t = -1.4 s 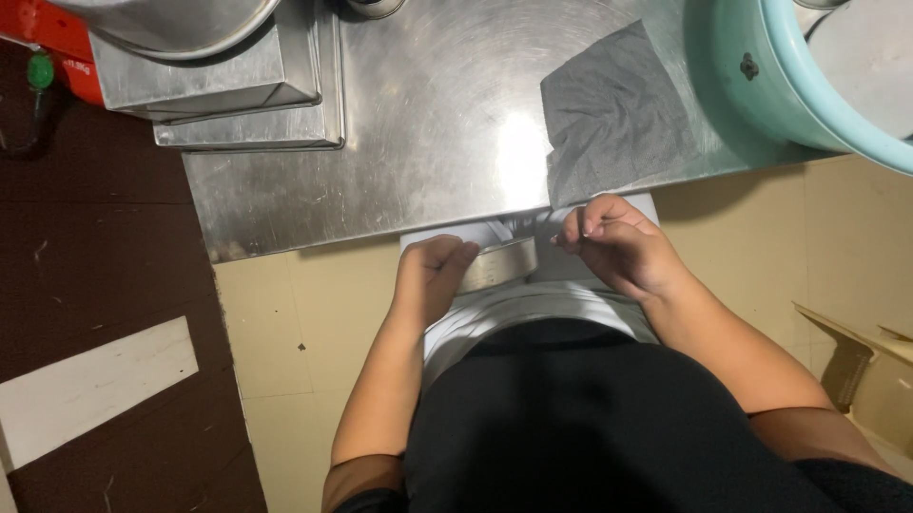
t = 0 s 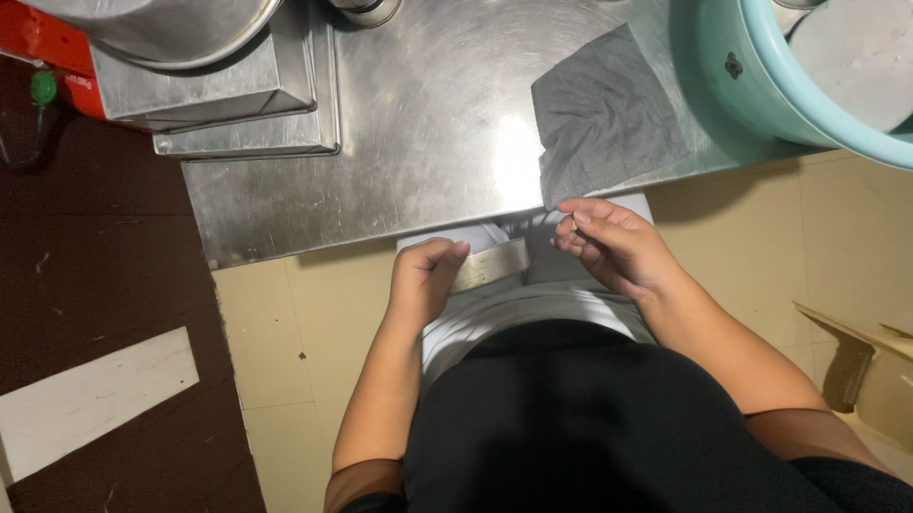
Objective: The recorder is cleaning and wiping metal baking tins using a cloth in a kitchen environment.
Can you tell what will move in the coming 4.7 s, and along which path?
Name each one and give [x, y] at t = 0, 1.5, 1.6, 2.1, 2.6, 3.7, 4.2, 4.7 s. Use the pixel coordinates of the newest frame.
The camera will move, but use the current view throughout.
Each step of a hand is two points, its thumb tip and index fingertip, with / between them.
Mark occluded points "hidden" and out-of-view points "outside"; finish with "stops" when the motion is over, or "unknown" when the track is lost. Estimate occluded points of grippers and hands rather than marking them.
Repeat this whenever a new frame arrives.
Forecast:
small oval metal baking tin: [488, 265] [459, 182] [460, 175] [453, 163] stops
left hand: [465, 245]/[446, 277] [507, 235]/[473, 246] [506, 229]/[475, 238] [503, 210]/[475, 221] stops
right hand: [584, 218]/[567, 210] [596, 236]/[588, 214] [608, 227]/[597, 213] [639, 229]/[639, 220] [647, 228]/[638, 216] [662, 219]/[656, 225] [708, 302]/[704, 296] [796, 298]/[781, 284]

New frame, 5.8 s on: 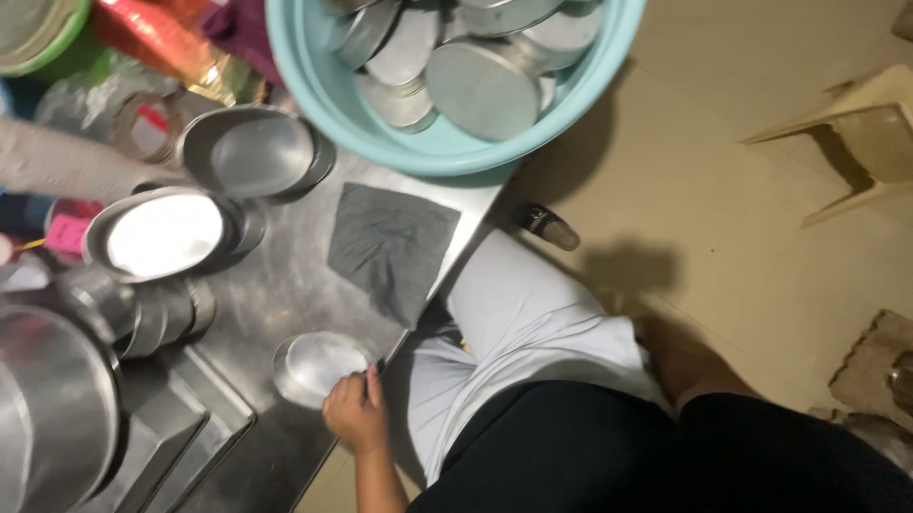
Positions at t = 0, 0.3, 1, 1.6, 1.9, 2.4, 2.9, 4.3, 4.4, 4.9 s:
small oval metal baking tin: [322, 370] [317, 373] [316, 376] [297, 370] [295, 384] [303, 360] hidden [303, 412] [303, 404] [402, 393]
gray cloth: [391, 249] [391, 249] [391, 249] [368, 242] [386, 253] [404, 261] [320, 383] [350, 409] [355, 393] [391, 361]
left hand: [372, 366]/[367, 386] [364, 369]/[360, 388] [360, 368]/[358, 385] [357, 375]/[344, 394] [348, 404]/[331, 403] [348, 392]/[348, 383] [354, 389]/[351, 373] [304, 418]/[306, 389] [303, 418]/[304, 391] [402, 409]/[424, 404]
right hand: [692, 216]/[675, 206] [786, 124]/[763, 113] [668, 154]/[659, 169] [345, 291]/[330, 251] [375, 292]/[345, 267] [427, 301]/[417, 291] [317, 412]/[287, 401] [368, 404]/[353, 404] [374, 398]/[366, 398] [357, 344]/[361, 339]

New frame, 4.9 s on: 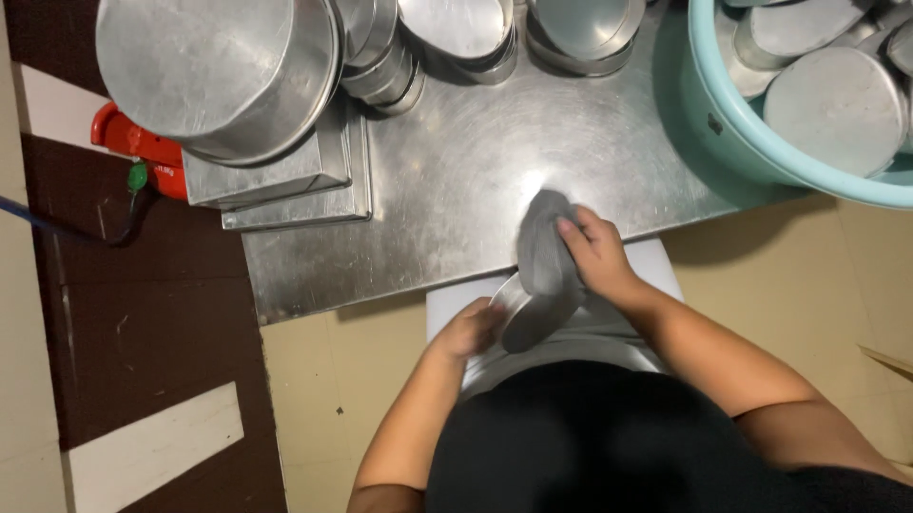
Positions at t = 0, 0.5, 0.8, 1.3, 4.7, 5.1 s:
small oval metal baking tin: [511, 299] [522, 293] [529, 289] [543, 281] [543, 192] [543, 192]
gray cloth: [546, 271] [512, 242] [469, 273] [549, 234] [617, 142] [614, 149]
left hand: [504, 311]/[516, 322] [488, 278]/[523, 268] [474, 270]/[506, 251] [537, 314]/[545, 296] [583, 250]/[596, 215] [488, 247]/[479, 210]
right hand: [552, 234]/[545, 233] [525, 264]/[514, 215] [483, 334]/[462, 293] [577, 195]/[579, 201] [616, 192]/[620, 160] [618, 202]/[620, 172]

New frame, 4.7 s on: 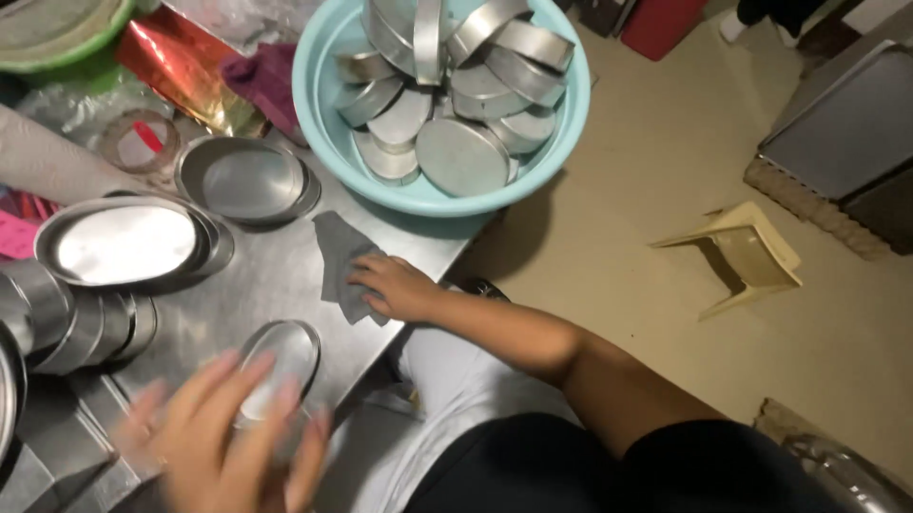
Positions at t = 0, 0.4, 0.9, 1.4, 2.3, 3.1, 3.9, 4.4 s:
small oval metal baking tin: [278, 368] [278, 368] [270, 373] [271, 371] [270, 370] [302, 359] [314, 361] [287, 372]
gray cloth: [347, 266] [349, 271] [346, 273] [343, 275] [344, 277] [344, 296] [299, 393] [319, 364]
left hand: [310, 408]/[284, 385] [313, 419]/[282, 396] [325, 364]/[305, 350] [326, 359]/[304, 348] [320, 357]/[305, 349] [367, 358]/[343, 338] [327, 401]/[261, 373] [332, 395]/[255, 378]
right hand: [366, 305]/[349, 283] [372, 310]/[356, 291] [375, 310]/[364, 296] [376, 309]/[366, 299] [375, 310]/[366, 300] [358, 304]/[353, 292] [341, 415]/[315, 398] [346, 407]/[354, 370]

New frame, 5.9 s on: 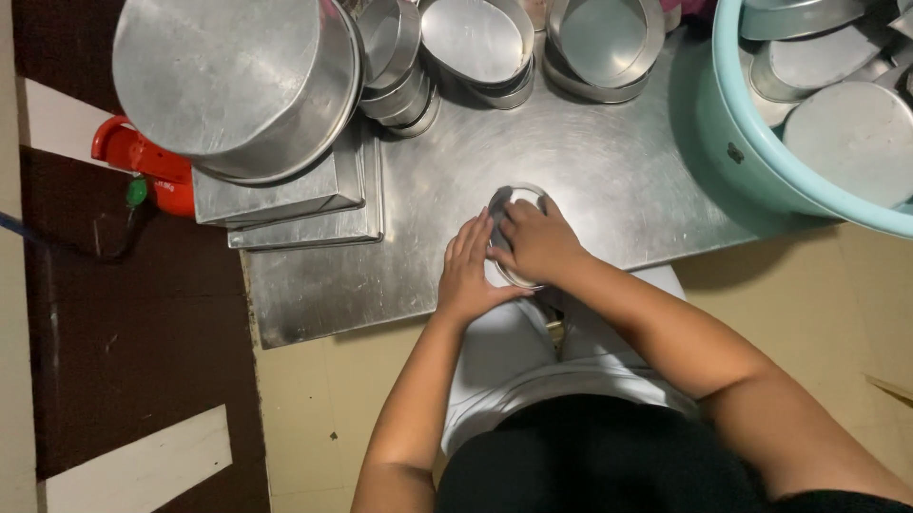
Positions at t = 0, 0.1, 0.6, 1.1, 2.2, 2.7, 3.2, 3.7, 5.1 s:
small oval metal baking tin: [522, 237] [535, 225] [532, 240] [548, 213] [538, 220] [492, 253] [509, 256] [519, 240] [483, 252]
gray cloth: [504, 217] [504, 202] [521, 260] [526, 206] [511, 215] [514, 258] [503, 234] [529, 242] [623, 214]
left hand: [526, 293]/[490, 217] [527, 292]/[486, 215] [519, 293]/[490, 217] [526, 291]/[489, 220] [514, 274]/[487, 220] [468, 244]/[451, 212] [463, 239]/[466, 211] [490, 249]/[489, 218] [475, 295]/[478, 296]
right hand: [494, 253]/[506, 227] [489, 243]/[503, 213] [523, 300]/[514, 285] [504, 241]/[528, 206] [531, 275]/[512, 228] [519, 285]/[517, 279] [487, 284]/[472, 249] [552, 276]/[541, 271] [667, 181]/[643, 170]

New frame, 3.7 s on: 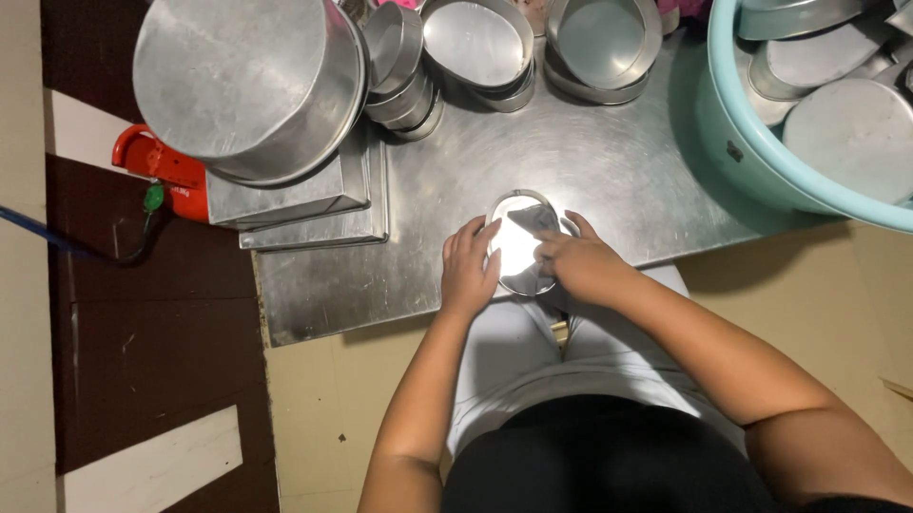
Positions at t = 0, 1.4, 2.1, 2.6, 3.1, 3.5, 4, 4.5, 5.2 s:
small oval metal baking tin: [524, 244] [489, 256] [500, 253] [510, 251] [495, 238] [516, 241] [511, 246] [522, 251] [537, 258]
gray cloth: [534, 245] [627, 217] [511, 282] [495, 308] [485, 275] [499, 281] [495, 281] [529, 272] [535, 296]
left hand: [495, 252]/[494, 221] [480, 299]/[483, 299] [477, 283]/[518, 269] [462, 289]/[510, 271] [447, 280]/[481, 258] [469, 283]/[500, 266] [464, 279]/[496, 263] [448, 276]/[490, 261] [511, 287]/[535, 277]
right hand: [556, 279]/[546, 275] [670, 184]/[647, 173] [512, 352]/[481, 319] [517, 358]/[499, 328] [534, 326]/[515, 288] [535, 332]/[522, 315] [546, 348]/[525, 299] [609, 226]/[598, 239] [545, 301]/[518, 293]

